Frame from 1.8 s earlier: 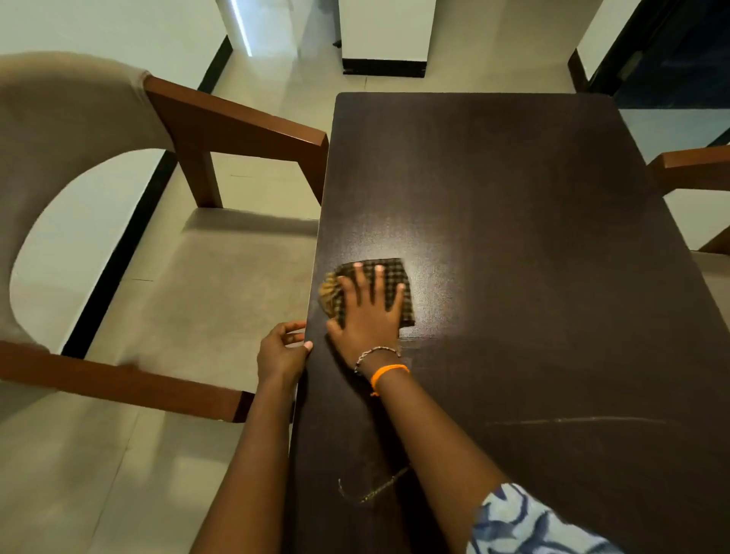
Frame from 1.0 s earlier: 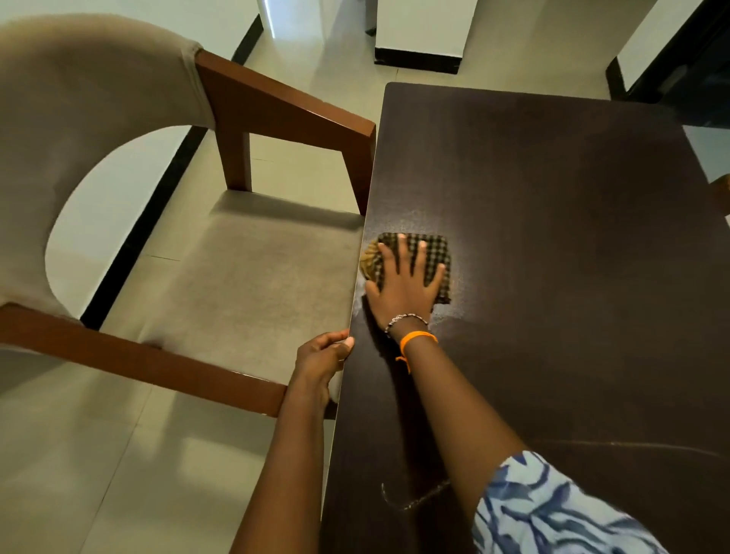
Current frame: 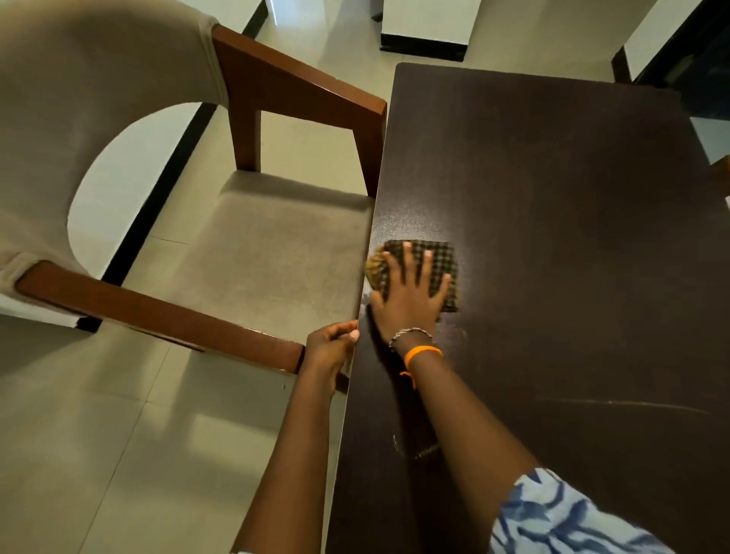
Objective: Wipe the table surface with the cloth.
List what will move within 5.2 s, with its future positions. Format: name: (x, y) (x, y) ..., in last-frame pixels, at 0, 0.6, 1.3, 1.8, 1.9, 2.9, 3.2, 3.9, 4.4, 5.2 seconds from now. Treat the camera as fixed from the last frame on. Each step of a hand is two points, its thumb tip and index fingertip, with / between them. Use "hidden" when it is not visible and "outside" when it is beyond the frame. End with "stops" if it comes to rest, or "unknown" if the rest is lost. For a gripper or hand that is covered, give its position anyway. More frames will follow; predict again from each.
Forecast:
brown checkered cloth: (413, 274) (519, 295) (478, 300) (422, 305) (409, 305) (545, 328) (722, 363) (634, 302) (693, 288) outside
left hand: (356, 335)/(359, 325) (354, 347)/(357, 327) (350, 357)/(354, 338) (352, 350)/(343, 324) (359, 351)/(349, 321) (496, 347)/(507, 306) (595, 376)/(587, 322) (611, 369)/(593, 300) (647, 364)/(616, 307) (684, 427)/(649, 328)
right hand: (373, 291)/(387, 251) (478, 311)/(496, 275) (453, 333)/(449, 292) (381, 331)/(388, 287) (371, 343)/(369, 297) (506, 356)/(512, 308) (675, 381)/(696, 334) (598, 329)/(597, 286) (639, 286)/(668, 255) (729, 406)/outside

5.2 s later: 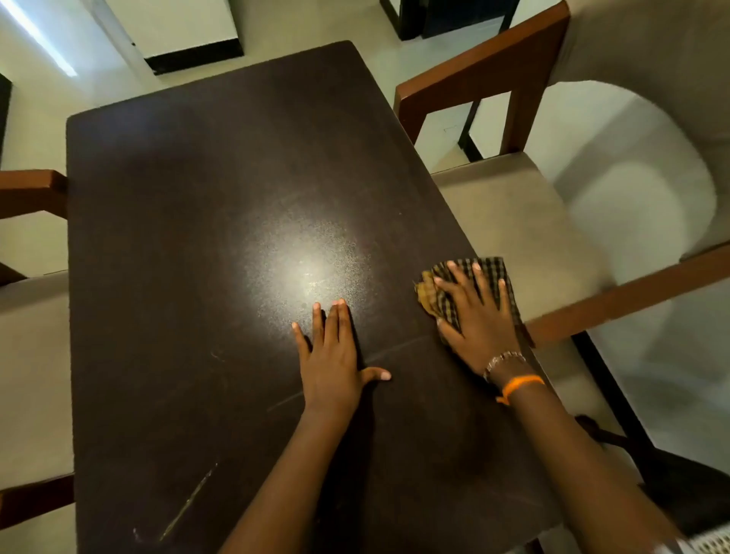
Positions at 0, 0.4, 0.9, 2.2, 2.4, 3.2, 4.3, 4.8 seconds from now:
brown checkered cloth: (469, 292) (409, 311) (466, 294) (265, 376) (237, 389) (149, 394) (131, 425) (203, 412)
left hand: (395, 365)/(338, 293) (368, 396)/(304, 316) (341, 418)/(286, 338) (211, 451)/(154, 395) (175, 456)/(139, 401) (98, 499)/(64, 454) (71, 530)/(73, 494) (84, 526)/(90, 495)
right hand: (440, 319)/(438, 274) (371, 342)/(371, 297) (439, 322)/(435, 279) (227, 424)/(227, 368) (219, 443)/(202, 390) (120, 455)/(109, 397) (127, 478)/(98, 435) (174, 447)/(177, 393)

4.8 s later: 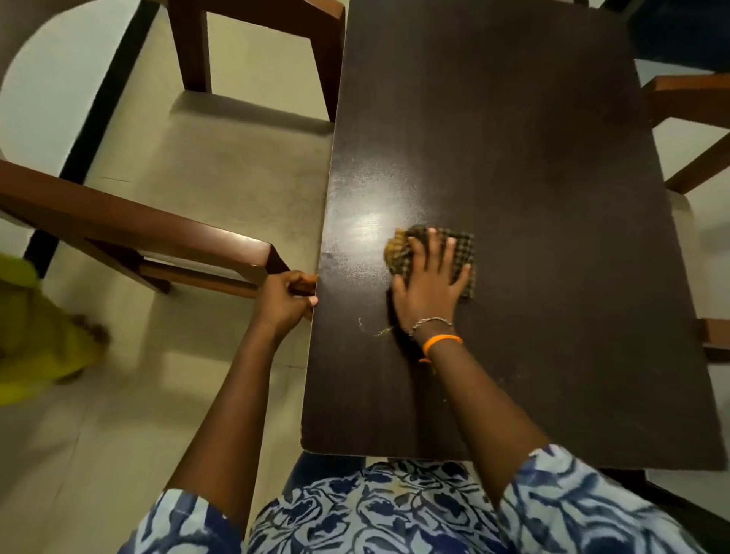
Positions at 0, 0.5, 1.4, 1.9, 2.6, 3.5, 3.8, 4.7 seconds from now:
brown checkered cloth: (431, 260) (427, 264) (420, 284) (535, 294) (679, 316) (686, 376) (670, 302) (492, 333)
left hand: (313, 299)/(319, 280) (314, 316)/(315, 295) (321, 311)/(312, 283) (428, 319)/(438, 284) (587, 381)/(562, 315) (578, 393)/(559, 317) (577, 394)/(558, 317) (453, 390)/(432, 315)
right hand: (394, 277)/(412, 236) (407, 296)/(407, 251) (402, 321)/(395, 273) (493, 310)/(517, 274) (650, 330)/(665, 299) (653, 399)/(654, 363) (629, 316)/(637, 283) (456, 362)/(459, 319)

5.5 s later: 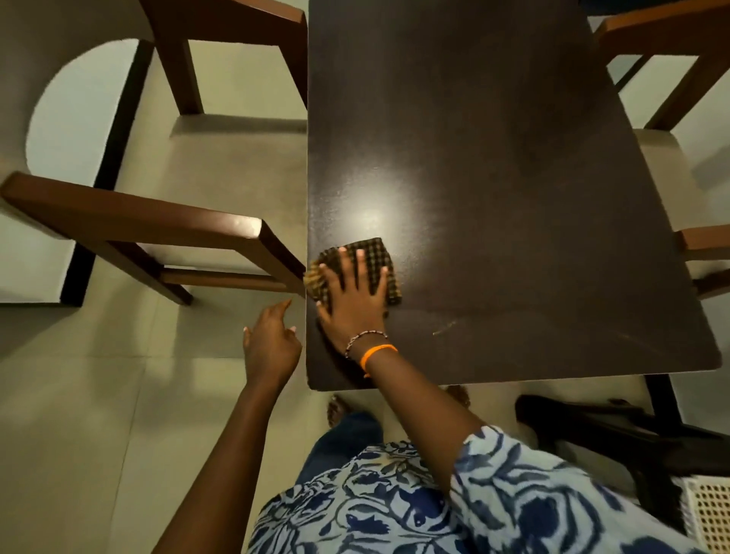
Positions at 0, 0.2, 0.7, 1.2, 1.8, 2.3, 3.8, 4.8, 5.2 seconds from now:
brown checkered cloth: (354, 274) (373, 272) (391, 275) (332, 289) (487, 302) (373, 331) (581, 357) (629, 333) (555, 307)
left hand: (290, 323)/(286, 296) (299, 319)/(305, 311) (307, 321)/(306, 320) (304, 344)/(305, 343) (304, 361)/(307, 351) (304, 379)/(305, 363) (393, 394)/(394, 345) (466, 343)/(466, 299) (474, 312)/(478, 264)
right hand: (320, 304)/(325, 266) (349, 310)/(342, 271) (356, 289)/(370, 249) (305, 329)/(297, 285) (453, 319)/(470, 280) (354, 370)/(342, 327) (533, 370)/(563, 328) (572, 330)/(601, 300) (516, 330)/(516, 294)

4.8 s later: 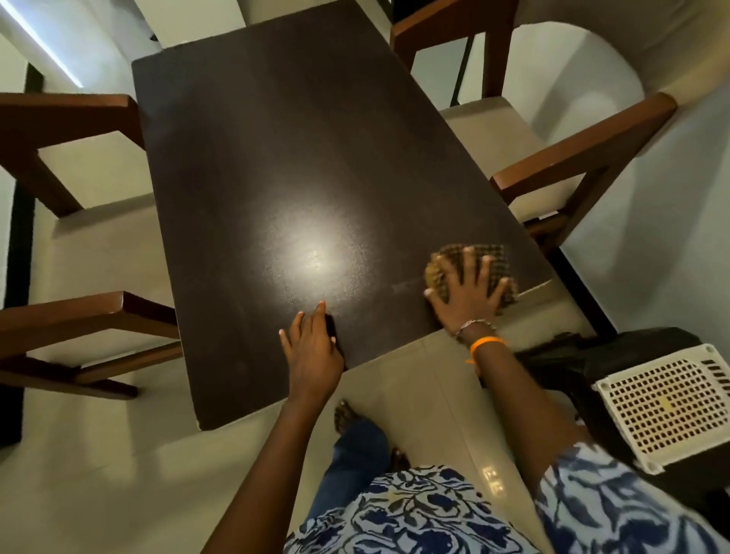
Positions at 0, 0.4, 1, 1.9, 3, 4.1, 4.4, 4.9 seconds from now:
brown checkered cloth: (471, 275) (405, 276) (427, 239) (460, 168) (510, 222) (295, 343) (233, 375) (367, 316)
left hand: (326, 335)/(316, 297) (328, 306)/(316, 264) (324, 277)/(310, 238) (410, 238)/(390, 207) (420, 262)/(409, 239) (262, 451)/(223, 428) (248, 467)/(200, 456) (343, 354)/(321, 320)
right hand: (427, 290)/(443, 256) (380, 308)/(370, 276) (394, 257)/(399, 225) (435, 186)/(438, 157) (491, 253)/(483, 221) (285, 392)/(261, 360) (231, 427)/(200, 403) (360, 362)/(338, 335)

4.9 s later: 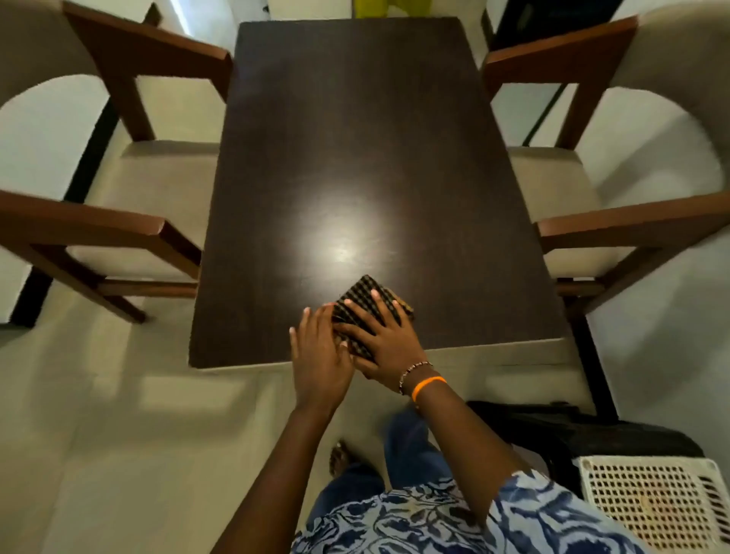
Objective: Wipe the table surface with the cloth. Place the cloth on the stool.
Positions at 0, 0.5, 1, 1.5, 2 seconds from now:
brown checkered cloth: (371, 313) (491, 309) (543, 303) (644, 389) (725, 530)
left hand: (337, 339)/(327, 301) (429, 343)/(429, 304) (457, 342)/(451, 332) (682, 387)/(666, 388) outside
right hand: (350, 353)/(338, 321) (466, 336)/(461, 304) (539, 319)/(542, 291) (683, 385)/(636, 360) outside/(724, 539)

